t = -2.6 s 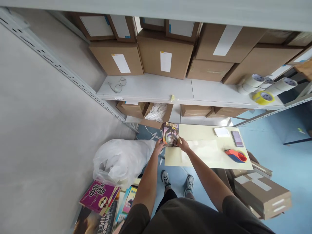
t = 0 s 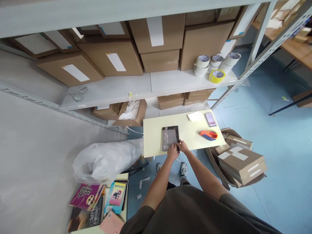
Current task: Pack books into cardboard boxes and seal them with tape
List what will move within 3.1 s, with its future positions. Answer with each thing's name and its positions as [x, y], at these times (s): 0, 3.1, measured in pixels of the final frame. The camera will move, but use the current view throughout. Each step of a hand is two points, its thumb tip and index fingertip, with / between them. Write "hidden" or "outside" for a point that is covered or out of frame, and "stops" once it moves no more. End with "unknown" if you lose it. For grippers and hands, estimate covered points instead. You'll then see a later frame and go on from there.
dark illustrated book: [171, 138] [149, 127]
left hand: [179, 152]/[177, 143] [146, 137]/[144, 132]
right hand: [176, 142]/[176, 142] [157, 128]/[158, 127]

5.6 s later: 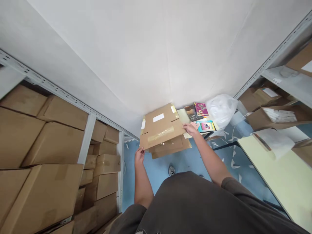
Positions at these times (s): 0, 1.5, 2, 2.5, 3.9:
brown cardboard box with white labels: [161, 126] outside outside outside outside
left hand: [144, 146]/[142, 146] [258, 121]/[255, 119] [293, 125]/[287, 124] outside outside
right hand: [181, 127]/[183, 126] outside unknown

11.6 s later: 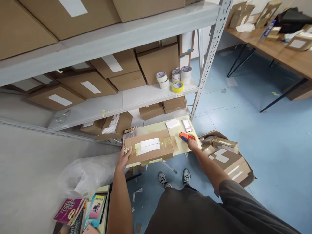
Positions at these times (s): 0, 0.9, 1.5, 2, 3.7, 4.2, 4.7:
brown cardboard box with white labels: [149, 147] [165, 149] [166, 152] [166, 154] [166, 151] [168, 149] hidden
orange and blue tape dispenser: [187, 137] [169, 137] [161, 149] [163, 149] [152, 148] [154, 148] [190, 139]
left hand: [132, 148]/[126, 143] [150, 147]/[144, 141] [146, 145]/[145, 146] [147, 144]/[148, 143] [144, 150]/[143, 150] [146, 147]/[149, 148] unknown
right hand: [185, 141]/[186, 141] [172, 143]/[174, 139] [163, 151]/[166, 148] [164, 152]/[167, 149] [149, 148]/[157, 145] [152, 150]/[160, 145] [189, 139]/[197, 138]

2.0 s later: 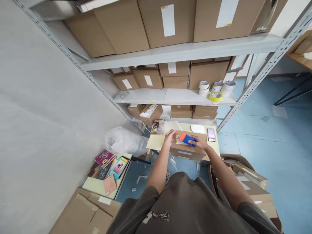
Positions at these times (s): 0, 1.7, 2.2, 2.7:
orange and blue tape dispenser: [187, 139] [178, 136] [179, 137] [214, 142]
left hand: [176, 130]/[175, 131] [169, 136]/[168, 137] [171, 135]/[173, 137] unknown
right hand: [188, 141]/[190, 141] [176, 135]/[182, 136] [177, 137]/[184, 137] [212, 141]/[221, 144]

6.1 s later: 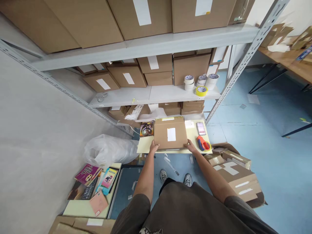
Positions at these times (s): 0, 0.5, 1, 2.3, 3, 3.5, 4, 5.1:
brown cardboard box with white labels: [171, 133] [169, 132] [171, 129] [168, 131] [169, 129] [169, 133] [170, 131] [172, 126]
translucent white foam sheet: [152, 116] [152, 116] [152, 116] [147, 131] [155, 140] [156, 145] [159, 141] [156, 148]
right hand: [185, 144]/[186, 139] [183, 138]/[185, 135] [182, 141]/[184, 135] [179, 133]/[183, 127] [180, 129]/[185, 117] [183, 129]/[185, 120] [183, 127]/[185, 121] [188, 131]/[191, 121]

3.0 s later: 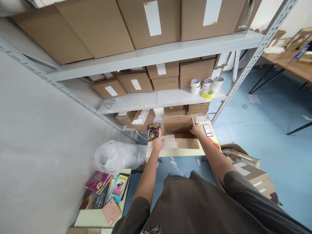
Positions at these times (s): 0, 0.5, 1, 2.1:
translucent white foam sheet: [165, 143] [166, 148] [169, 144] [166, 151]
left hand: [164, 140]/[158, 131] [168, 146]/[164, 134] [168, 143]/[167, 141] [161, 153]/[162, 152]
right hand: [189, 131]/[193, 120] [192, 131]/[193, 122] [192, 129]/[193, 123] [198, 133]/[200, 123]

